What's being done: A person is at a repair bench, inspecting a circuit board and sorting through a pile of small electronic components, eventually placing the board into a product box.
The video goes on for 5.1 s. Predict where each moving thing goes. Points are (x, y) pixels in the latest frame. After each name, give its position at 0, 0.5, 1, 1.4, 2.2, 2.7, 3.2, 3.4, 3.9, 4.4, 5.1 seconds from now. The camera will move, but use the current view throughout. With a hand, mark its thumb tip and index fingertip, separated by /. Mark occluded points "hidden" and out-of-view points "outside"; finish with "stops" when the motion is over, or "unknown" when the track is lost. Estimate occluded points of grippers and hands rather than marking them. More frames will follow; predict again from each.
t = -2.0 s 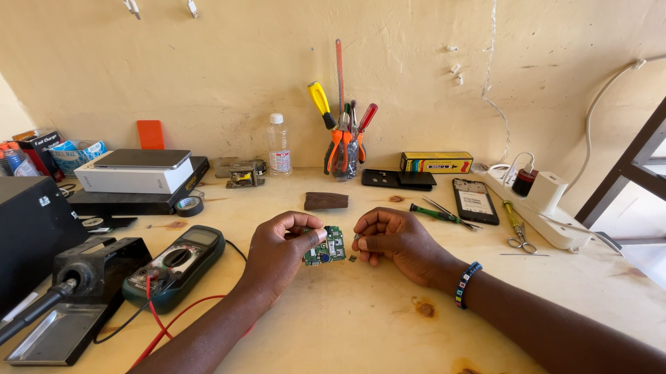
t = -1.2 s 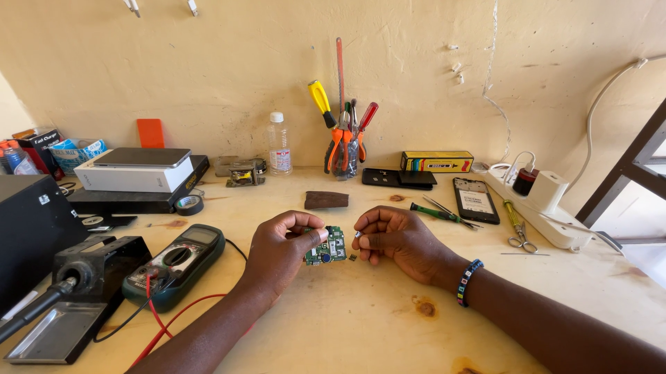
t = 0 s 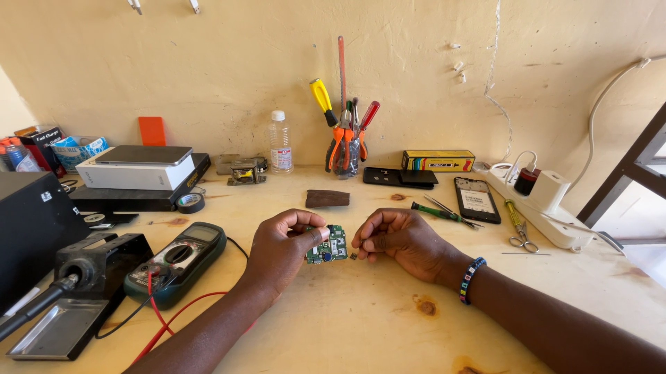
tiny silver metal component: (360, 245) (360, 249) (361, 250) hidden hidden (340, 226) (336, 229) stops
left hand: (324, 233)/(324, 222) (324, 233)/(324, 222) (325, 232)/(324, 223) (325, 233)/(325, 223) (327, 250)/(331, 232) (333, 226)/(339, 214) (337, 234)/(339, 216) (336, 239)/(340, 222) (334, 238)/(339, 223) (332, 239)/(340, 223) (332, 239)/(331, 228)
right hand: (362, 246)/(363, 235) (363, 253)/(362, 241) (364, 255)/(362, 243) (365, 256)/(362, 244) (345, 241)/(345, 229) (347, 227)/(345, 220) (344, 229)/(346, 223) (343, 231)/(346, 228) (343, 233)/(346, 227) stops

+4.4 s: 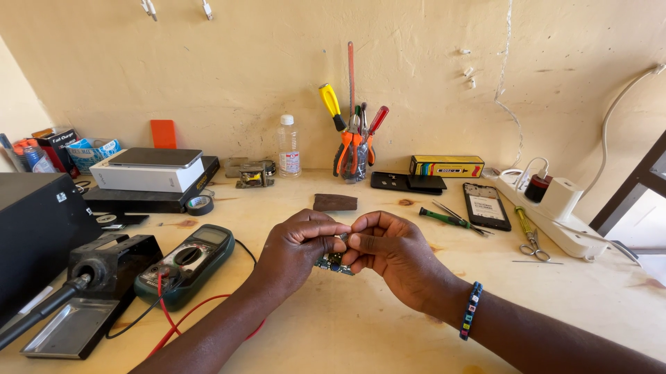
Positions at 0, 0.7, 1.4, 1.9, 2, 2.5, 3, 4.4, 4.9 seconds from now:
small green circuit board: (335, 257) (334, 257) (334, 258) (334, 258) (334, 259) (334, 245) (331, 243) (337, 250) (338, 250)
tiny silver metal component: (344, 237) (344, 236) (343, 236) (344, 236) (344, 237) (378, 220) (366, 253) stops
left hand: (340, 243)/(349, 228) (341, 243)/(339, 233) (340, 243)/(337, 236) (341, 244)/(341, 234) (341, 244)/(342, 234) (334, 234)/(331, 218) (332, 228)/(333, 213) (338, 234)/(341, 219) (339, 235)/(343, 220)
right hand: (352, 239)/(355, 232) (351, 241)/(353, 232) (351, 240)/(353, 232) (351, 241)/(353, 233) (351, 241)/(353, 234) (380, 223)/(374, 215) (369, 252)/(358, 249) stops

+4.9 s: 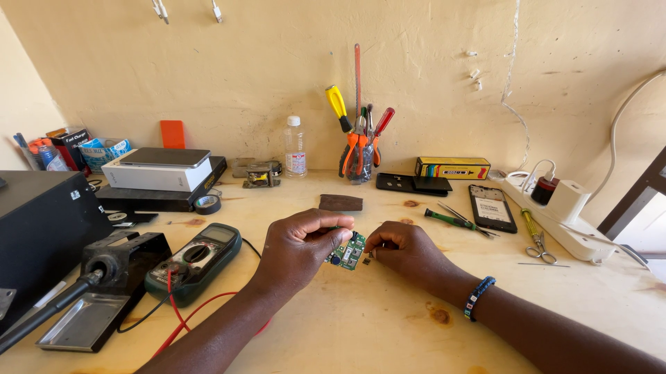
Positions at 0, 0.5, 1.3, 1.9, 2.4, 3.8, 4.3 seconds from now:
small green circuit board: (346, 249) (347, 249) (346, 249) (345, 246) (345, 247) (326, 234) (330, 246)
tiny silver metal component: (370, 253) (371, 253) (370, 253) (371, 254) (371, 254) (363, 260) (378, 236)
left hand: (346, 235)/(350, 220) (346, 234)/(351, 219) (347, 233)/(351, 220) (344, 231)/(350, 220) (344, 231)/(350, 220) (325, 216)/(330, 207) (329, 231)/(332, 217)
right hand: (375, 252)/(366, 251) (374, 252)/(367, 251) (375, 252)/(367, 251) (374, 252)/(365, 252) (376, 251)/(366, 249) (373, 258)/(342, 238) (387, 239)/(377, 235)

